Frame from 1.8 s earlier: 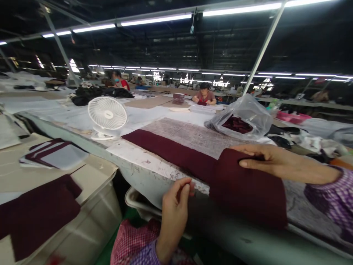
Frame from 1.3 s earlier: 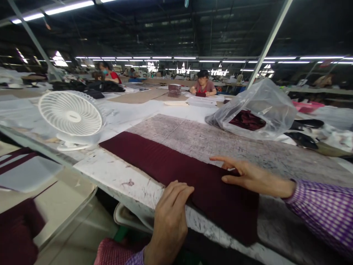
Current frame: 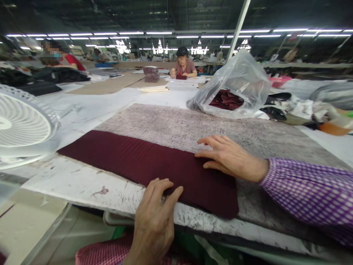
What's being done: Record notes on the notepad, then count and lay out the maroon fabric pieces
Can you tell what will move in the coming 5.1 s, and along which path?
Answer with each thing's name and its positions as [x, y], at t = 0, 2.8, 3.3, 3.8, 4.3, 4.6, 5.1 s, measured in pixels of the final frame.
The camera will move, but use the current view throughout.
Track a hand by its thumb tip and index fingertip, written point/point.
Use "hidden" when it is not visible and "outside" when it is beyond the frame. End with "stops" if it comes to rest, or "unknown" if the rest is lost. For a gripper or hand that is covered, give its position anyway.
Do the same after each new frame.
thick fanned stack of maroon fabric pieces: hidden [96, 229] [144, 216] [160, 197] [169, 205] [165, 205] [147, 215]

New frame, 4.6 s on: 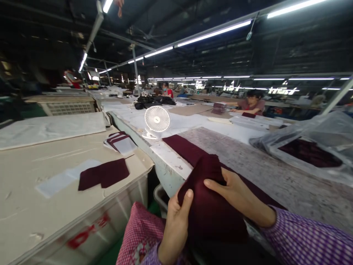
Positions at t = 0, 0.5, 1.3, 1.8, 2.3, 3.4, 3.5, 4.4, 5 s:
thick fanned stack of maroon fabric pieces: [211, 202] [195, 198] [195, 200] [196, 200] [195, 203] [193, 206] [193, 206] [187, 203] [177, 199]
left hand: [192, 189]/[193, 183] [181, 187]/[182, 180] [178, 187]/[185, 182] [167, 180]/[187, 179] [186, 196]/[184, 183] [186, 202]/[186, 191] [185, 201]/[185, 189] [180, 198]/[180, 189] [169, 191]/[166, 182]
right hand: [204, 180]/[201, 174] [205, 185]/[201, 171] [199, 188]/[192, 179] [200, 190]/[194, 180] [200, 187]/[201, 176] [200, 196]/[196, 184] [200, 196]/[196, 184] [197, 195]/[193, 188] [192, 205]/[190, 207]

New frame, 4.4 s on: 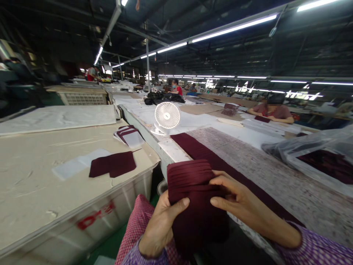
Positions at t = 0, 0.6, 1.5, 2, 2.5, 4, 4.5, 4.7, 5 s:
thick fanned stack of maroon fabric pieces: [197, 205] [187, 199] [196, 201] [196, 205] [200, 206] [197, 208] [202, 214] [198, 210] [191, 203]
left hand: [191, 198]/[190, 189] [179, 189]/[175, 180] [188, 192]/[184, 184] [190, 197]/[188, 187] [196, 201]/[193, 188] [192, 199]/[189, 189] [199, 206]/[201, 192] [193, 200]/[193, 190] [186, 194]/[183, 184]
right hand: [208, 198]/[204, 189] [203, 207]/[199, 208] [204, 197]/[197, 194] [207, 191]/[201, 178] [207, 193]/[199, 185] [211, 188]/[212, 191] [206, 199]/[203, 188] [206, 196]/[203, 186] [204, 196]/[196, 195]

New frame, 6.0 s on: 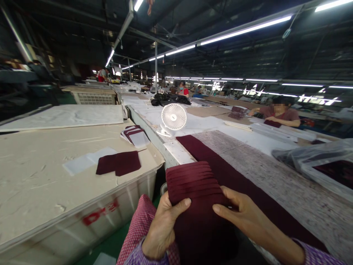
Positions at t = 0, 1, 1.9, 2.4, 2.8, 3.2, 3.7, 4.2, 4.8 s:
thick fanned stack of maroon fabric pieces: [200, 210] [205, 215] [205, 216] [208, 219] [206, 215] [205, 216] [205, 216] [206, 215] [208, 206]
left hand: [194, 201]/[190, 190] [199, 205]/[195, 192] [198, 206]/[196, 194] [200, 209]/[197, 195] [197, 204]/[192, 192] [170, 178]/[186, 177] [171, 178]/[184, 175] [198, 210]/[192, 188] [204, 204]/[189, 182]
right hand: [211, 204]/[204, 194] [213, 200]/[204, 187] [213, 201]/[208, 192] [216, 197]/[212, 179] [208, 203]/[200, 191] [208, 204]/[200, 192] [208, 206]/[200, 194] [210, 204]/[203, 196] [221, 193]/[220, 196]

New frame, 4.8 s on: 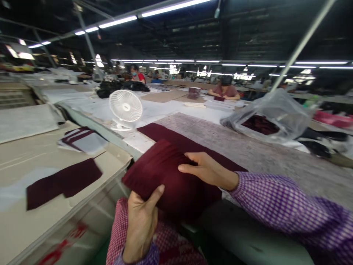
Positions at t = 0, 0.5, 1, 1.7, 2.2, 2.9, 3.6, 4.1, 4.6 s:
thick fanned stack of maroon fabric pieces: [170, 182] [211, 88] [281, 145] [260, 186] [259, 188] stops
left hand: [165, 183]/[151, 168] [237, 190]/[246, 188] [231, 193]/[239, 190] [195, 178]/[205, 170] [208, 181]/[223, 175] [206, 172]/[219, 168] [221, 183]/[233, 180] [225, 185]/[235, 182] [231, 187]/[239, 181]
right hand: [177, 167]/[180, 169] [230, 89]/[227, 91] [283, 126]/[274, 127] [245, 170]/[239, 170] [243, 169]/[242, 172] [244, 170]/[244, 172] [244, 170]/[239, 168] [244, 168]/[240, 169] [251, 165]/[244, 162]

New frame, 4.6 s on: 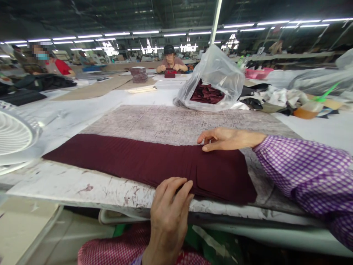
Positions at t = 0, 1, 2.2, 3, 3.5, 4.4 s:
thick fanned stack of maroon fabric pieces: [217, 173] hidden [209, 173] [214, 173] [217, 175] [210, 172]
left hand: [186, 192]/[192, 182] [189, 200]/[202, 190] [187, 201]/[201, 190] [187, 199]/[200, 189] [197, 195]/[203, 187] [193, 193]/[201, 188]

